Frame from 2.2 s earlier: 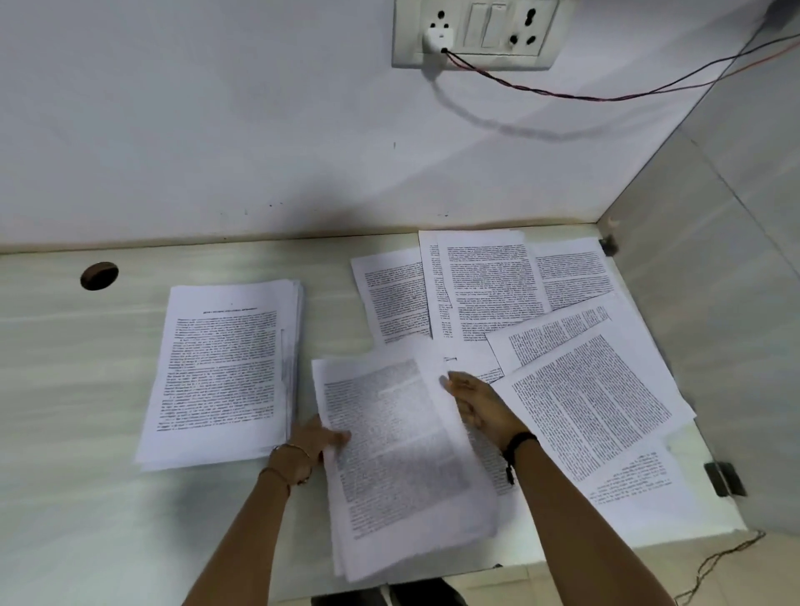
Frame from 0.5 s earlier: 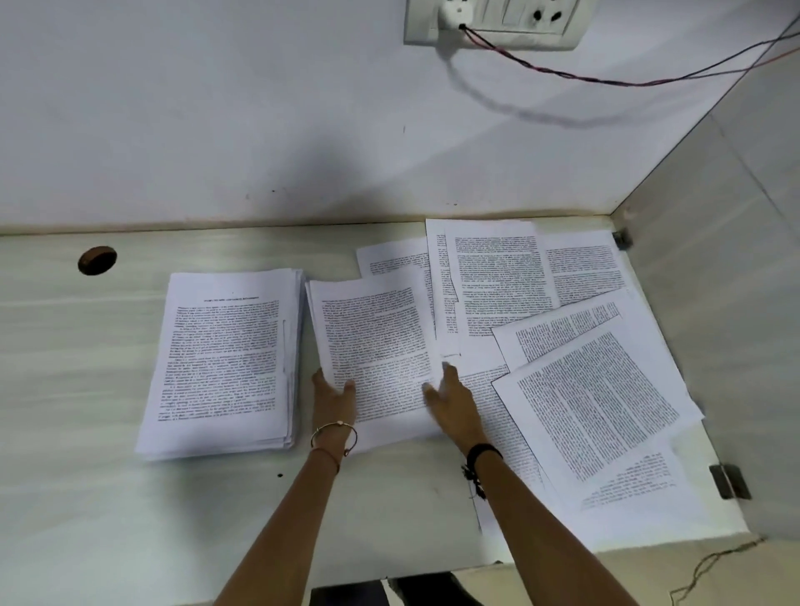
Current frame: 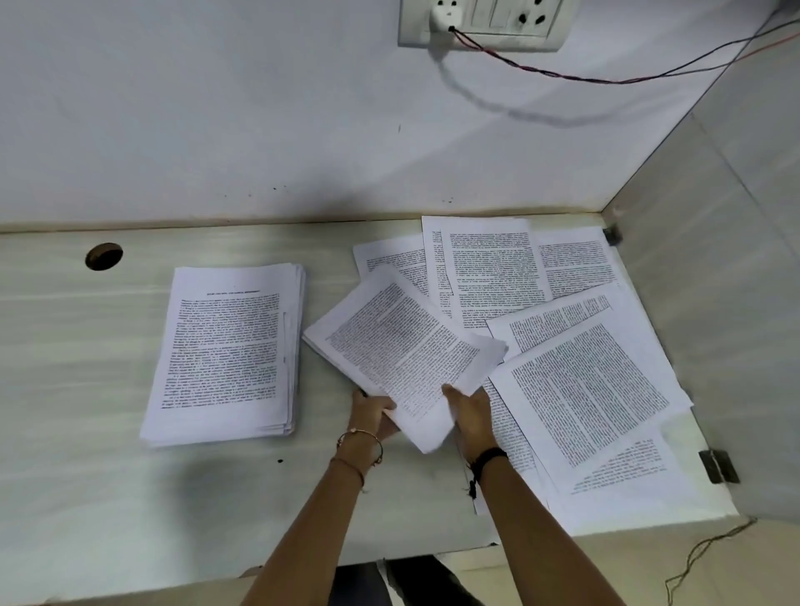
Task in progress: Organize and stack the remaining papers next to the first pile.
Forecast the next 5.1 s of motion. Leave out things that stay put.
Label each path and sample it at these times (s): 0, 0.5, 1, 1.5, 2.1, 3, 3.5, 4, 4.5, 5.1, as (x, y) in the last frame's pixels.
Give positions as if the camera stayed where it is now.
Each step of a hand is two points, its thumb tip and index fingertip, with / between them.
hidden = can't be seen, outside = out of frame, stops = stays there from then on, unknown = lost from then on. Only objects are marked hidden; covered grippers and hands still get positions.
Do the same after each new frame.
thin bundle of printed papers: (402, 352) (427, 374) (328, 336) (223, 350) (231, 348) hidden hidden hidden hidden hidden
bunch of printed sheets: (475, 275) (475, 275) (475, 275) (475, 275) (475, 275) (453, 286) (460, 292) (442, 300) (394, 337) (444, 343)
left hand: (395, 408)/(386, 391) (358, 372)/(331, 360) (284, 352)/(276, 328) (154, 348)/(156, 342) (172, 362)/(165, 337) (402, 304)/(394, 318) (431, 269)/(416, 287) (440, 306)/(428, 305) (375, 350)/(367, 347) (428, 349)/(419, 341)
right hand: (438, 387)/(445, 370) (474, 387)/(475, 389) (394, 332)/(394, 327) (293, 374)/(297, 384) (293, 371)/(297, 361) (501, 320)/(519, 302) (514, 281)/(537, 276) (487, 294)/(494, 275) (489, 316)/(495, 304) (597, 402)/(654, 421)

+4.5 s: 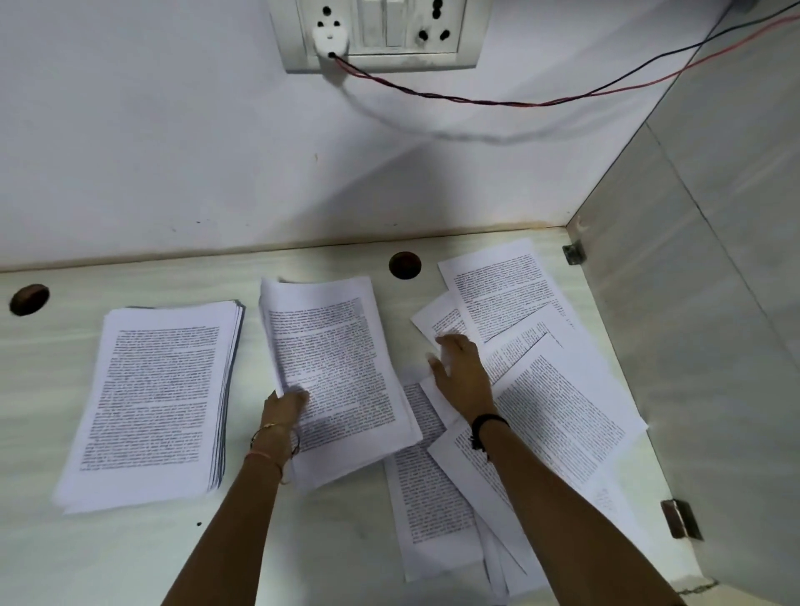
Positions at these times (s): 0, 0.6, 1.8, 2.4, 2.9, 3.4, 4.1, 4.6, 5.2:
bunch of printed sheets: (335, 375) (390, 378) (393, 403) (364, 409) (347, 422) (381, 409) (343, 432) (269, 449) (283, 444)
printed sheet: (550, 431) (533, 441) (490, 375) (454, 392) (416, 400) (384, 407) hidden hidden hidden
few overlapping printed sheets: (438, 500) (438, 500) (438, 500) (438, 500) (438, 500) (438, 500) (461, 467) (405, 460) (403, 378)
left hand: (305, 397)/(300, 391) (364, 393)/(358, 381) (375, 412)/(370, 392) (335, 416)/(336, 403) (305, 394)/(336, 402) (337, 401)/(345, 394) (298, 434)/(297, 429) (209, 479)/(190, 465) (224, 476)/(212, 447)
right hand: (430, 355)/(440, 339) (549, 447)/(611, 467) (522, 403)/(548, 408) (516, 362)/(501, 353) (372, 375)/(353, 372) (440, 387)/(448, 375) (493, 434)/(525, 426) (437, 449)/(466, 433) (435, 377)/(453, 363)

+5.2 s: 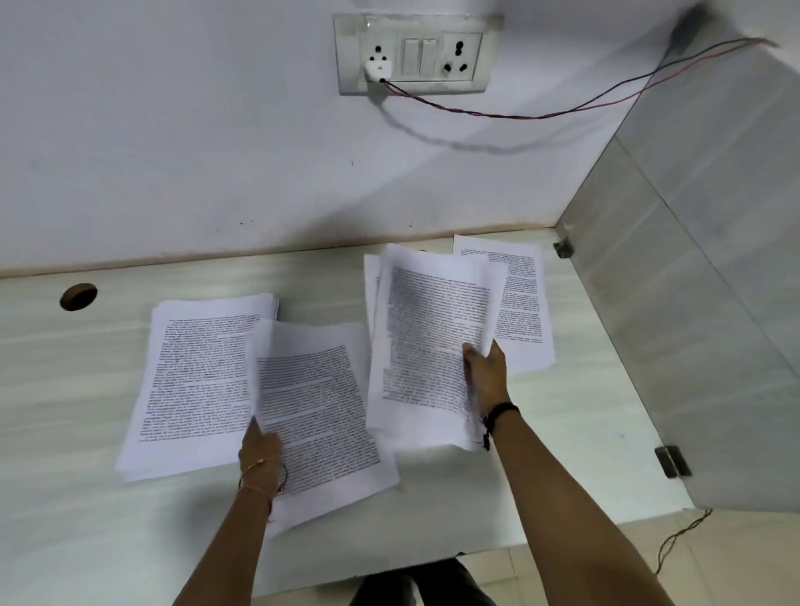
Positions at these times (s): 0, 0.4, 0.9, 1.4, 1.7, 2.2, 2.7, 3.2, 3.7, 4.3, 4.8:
bunch of printed sheets: (319, 419) (382, 405) (379, 370) (381, 345) (369, 350) (395, 349) (410, 355) (410, 363) (413, 337) (431, 347) (399, 339)
few overlapping printed sheets: (432, 344) (388, 382) hidden hidden hidden hidden hidden hidden hidden hidden hidden
printed sheet: (448, 291) (448, 291) (439, 300) (444, 324) (447, 335) hidden hidden hidden hidden hidden hidden
printed sheet: (515, 300) (515, 300) (499, 289) (478, 294) (459, 296) (454, 308) hidden hidden hidden hidden hidden
left hand: (274, 440)/(260, 418) (337, 375)/(328, 386) (337, 372)/(326, 360) (346, 349)/(329, 343) (339, 360)/(322, 354) (357, 362)/(349, 354) (369, 371)/(353, 367) (383, 360)/(377, 358) (382, 358)/(366, 347) (383, 354)/(359, 368) (367, 349)/(360, 349)
right hand: (458, 343)/(470, 337) (433, 385)/(441, 362) (474, 342)/(479, 320) (492, 329)/(522, 306) (477, 338)/(508, 301) (465, 327)/(469, 309) (469, 331)/(460, 332) (464, 338)/(451, 336) (471, 347)/(477, 330) (484, 335)/(499, 333) (446, 379)/(441, 367)

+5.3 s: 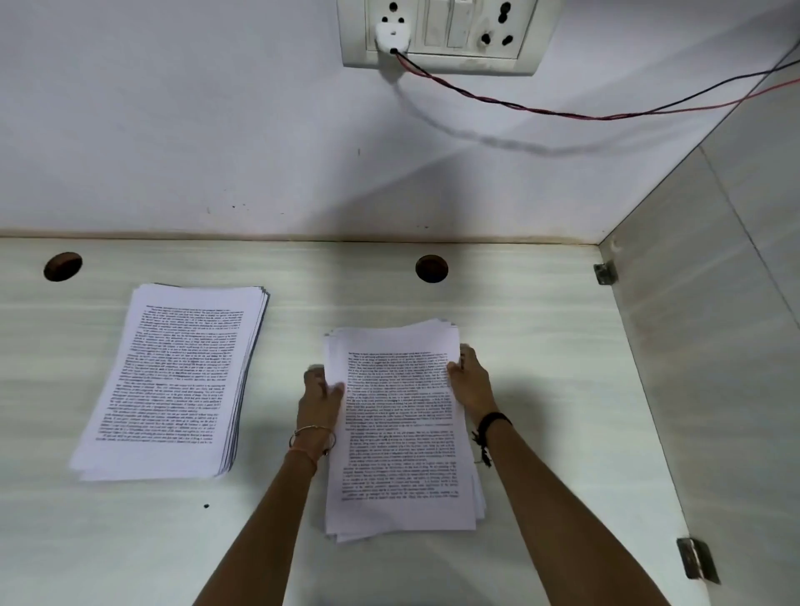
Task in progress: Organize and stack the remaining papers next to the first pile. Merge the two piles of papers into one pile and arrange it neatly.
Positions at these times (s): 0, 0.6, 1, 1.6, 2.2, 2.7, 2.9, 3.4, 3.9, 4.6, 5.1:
bunch of printed sheets: (400, 427) (401, 398) (394, 395) (395, 362) (424, 367) (448, 391) (440, 382) (420, 361) (349, 367) (168, 379) hidden
left hand: (346, 388)/(324, 376) (342, 333)/(317, 329) (364, 325)/(346, 310) (343, 373)/(333, 375) (396, 436)/(401, 421) (369, 383)/(357, 377) (365, 369)/(342, 361) (328, 348)/(342, 357) (308, 382)/(288, 360) (91, 403)/(101, 374) (125, 370)/(108, 374)
right hand: (456, 366)/(453, 356) (440, 331)/(447, 298) (423, 324)/(430, 309) (460, 367)/(451, 364) (460, 404)/(465, 388) (505, 392)/(514, 383) (517, 379)/(526, 378) (481, 389)/(474, 377) (392, 360)/(393, 350) (224, 383)/(242, 355) (239, 376)/(241, 380)

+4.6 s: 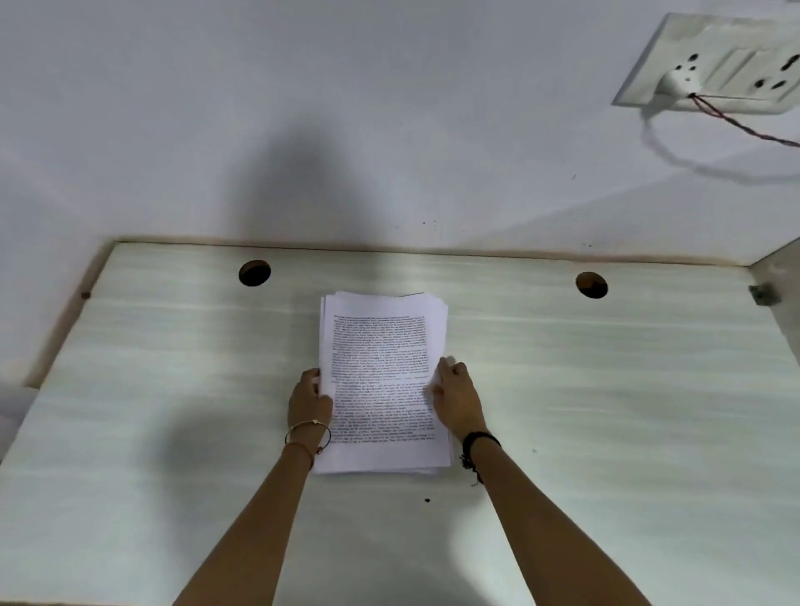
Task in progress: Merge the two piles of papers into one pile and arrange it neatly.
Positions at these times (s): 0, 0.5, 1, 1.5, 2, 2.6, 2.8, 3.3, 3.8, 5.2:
thick stack of printed papers: (382, 387) (383, 382) (386, 380) (394, 284) (412, 315) (414, 307) (417, 305) (416, 299) (426, 280) (409, 287)
left hand: (323, 398)/(321, 373) (341, 370)/(313, 373) (355, 373)/(348, 354) (356, 295)/(342, 271) (373, 316)/(364, 320) (387, 314)/(359, 293) (383, 306)/(347, 271) (394, 296)/(352, 261) (387, 262)/(368, 291) (391, 261)/(389, 249)
right hand: (435, 385)/(440, 360) (440, 380)/(437, 383) (429, 373)/(437, 360) (436, 289)/(437, 285) (449, 314)/(458, 327) (497, 211)/(492, 228) (504, 233)/(504, 243) (514, 229)/(509, 235) (471, 277)/(493, 300) (453, 286)/(487, 295)

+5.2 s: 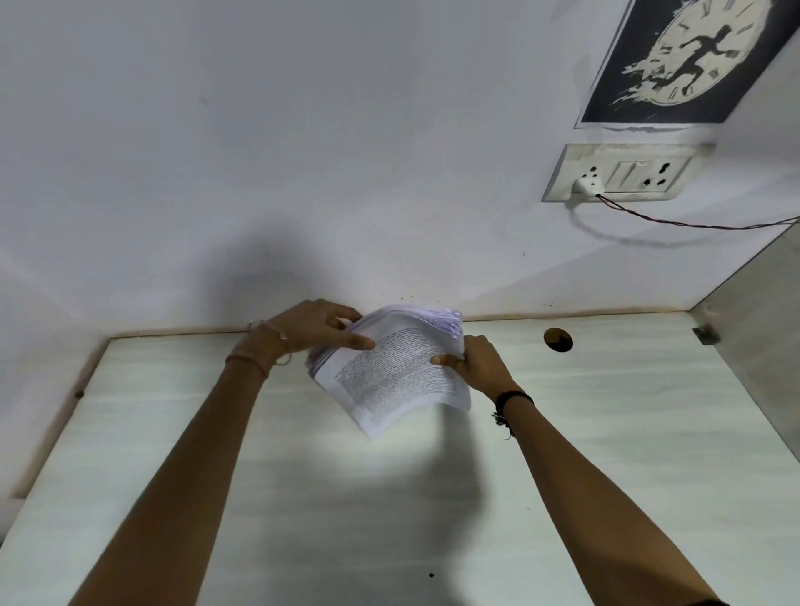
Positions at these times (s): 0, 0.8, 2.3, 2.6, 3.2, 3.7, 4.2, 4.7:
thick stack of printed papers: (394, 365) (410, 368) (419, 388) (414, 384) (416, 362) (422, 344) (416, 374) (419, 376)
left hand: (376, 348)/(373, 334) (362, 339)/(357, 345) (378, 410)/(353, 404) (357, 398)/(346, 380) (409, 353)/(381, 359) (389, 347)/(381, 335) (388, 378)/(379, 375) (388, 375)/(377, 358)
right hand: (432, 358)/(463, 364) (519, 341)/(503, 340) (458, 404)/(465, 385) (464, 393)/(484, 409) (459, 333)/(481, 326) (451, 351)/(466, 366) (445, 376)/(460, 387) (448, 381)/(466, 394)

